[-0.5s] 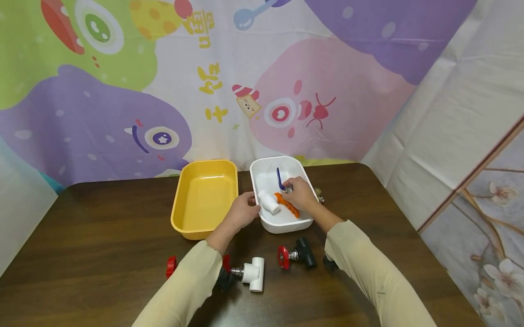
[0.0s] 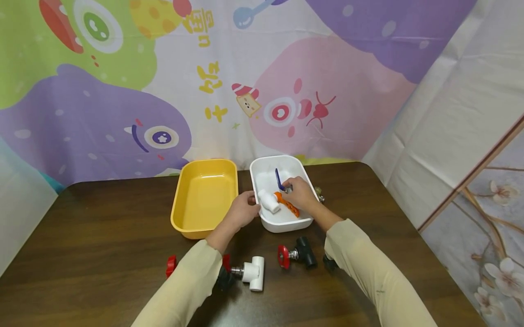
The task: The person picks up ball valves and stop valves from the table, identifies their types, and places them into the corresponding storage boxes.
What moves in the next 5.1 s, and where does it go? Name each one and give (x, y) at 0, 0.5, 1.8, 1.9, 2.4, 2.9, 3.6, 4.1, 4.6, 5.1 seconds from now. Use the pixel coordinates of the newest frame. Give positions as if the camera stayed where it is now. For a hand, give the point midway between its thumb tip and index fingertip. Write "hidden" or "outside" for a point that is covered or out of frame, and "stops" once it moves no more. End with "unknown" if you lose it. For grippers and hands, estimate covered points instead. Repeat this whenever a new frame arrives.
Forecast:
right hand: (280, 190) (279, 191) (280, 193) (279, 192) (281, 184) (292, 177) (307, 177) (313, 183) (311, 191) (309, 192)

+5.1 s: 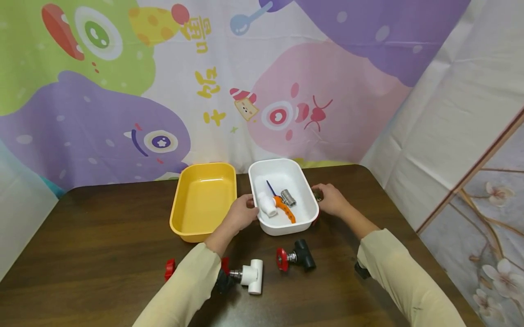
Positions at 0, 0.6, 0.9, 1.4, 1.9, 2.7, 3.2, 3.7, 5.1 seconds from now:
brass ball valve with red lever: (318, 195) (317, 196) (317, 196) (319, 195) (323, 187) (324, 175) (316, 173) (308, 170) (289, 175)
right hand: (307, 195) (305, 195) (306, 194) (309, 194) (313, 186) (314, 174) (307, 171) (298, 170) (279, 174)

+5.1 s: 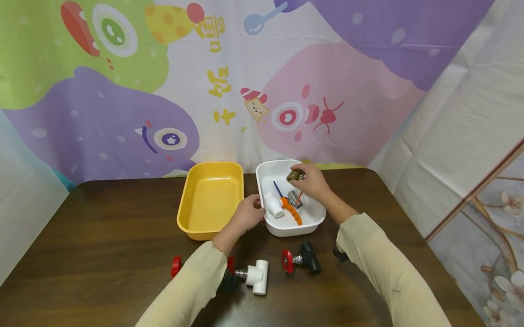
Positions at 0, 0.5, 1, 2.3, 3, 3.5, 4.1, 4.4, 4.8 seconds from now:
brass ball valve with red lever: (296, 176) (293, 179) (289, 183) (287, 186) stops
right hand: (287, 175) (284, 177) (281, 180) (279, 184) stops

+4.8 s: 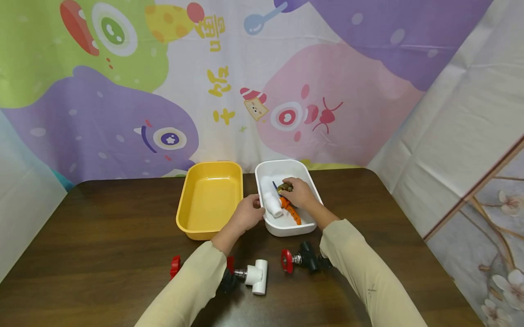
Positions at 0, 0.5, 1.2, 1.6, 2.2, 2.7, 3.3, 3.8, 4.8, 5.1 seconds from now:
left hand: (261, 200) (261, 200) (261, 200) (261, 200) (261, 202) (256, 199) (223, 189) (198, 188) (174, 189) (175, 193)
right hand: (278, 185) (279, 184) (281, 182) (282, 181) (285, 180) (289, 177) (297, 178) (300, 181) (302, 196) (303, 202)

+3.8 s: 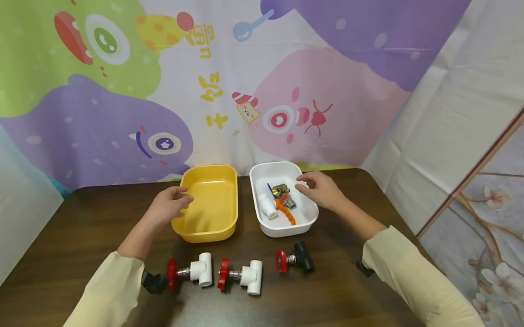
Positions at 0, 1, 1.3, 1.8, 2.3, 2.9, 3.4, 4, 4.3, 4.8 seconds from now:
left hand: (192, 191) (169, 193) (170, 196) (172, 201) (174, 205) (175, 206) (175, 206) (177, 207) stops
right hand: (293, 182) (295, 197) (295, 203) (291, 214) (288, 226) (286, 240) (283, 250) (285, 256) stops

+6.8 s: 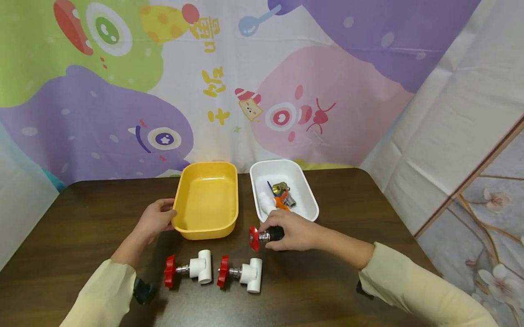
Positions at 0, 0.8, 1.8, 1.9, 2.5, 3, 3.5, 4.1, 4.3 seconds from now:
black stop valve with red handwheel: (269, 235) (256, 224) (244, 212) (242, 211) (232, 205) (225, 203) (220, 202) (217, 204) (215, 205)
right hand: (261, 237) (248, 226) (238, 214) (237, 213) (227, 207) (220, 205) (215, 205) stops

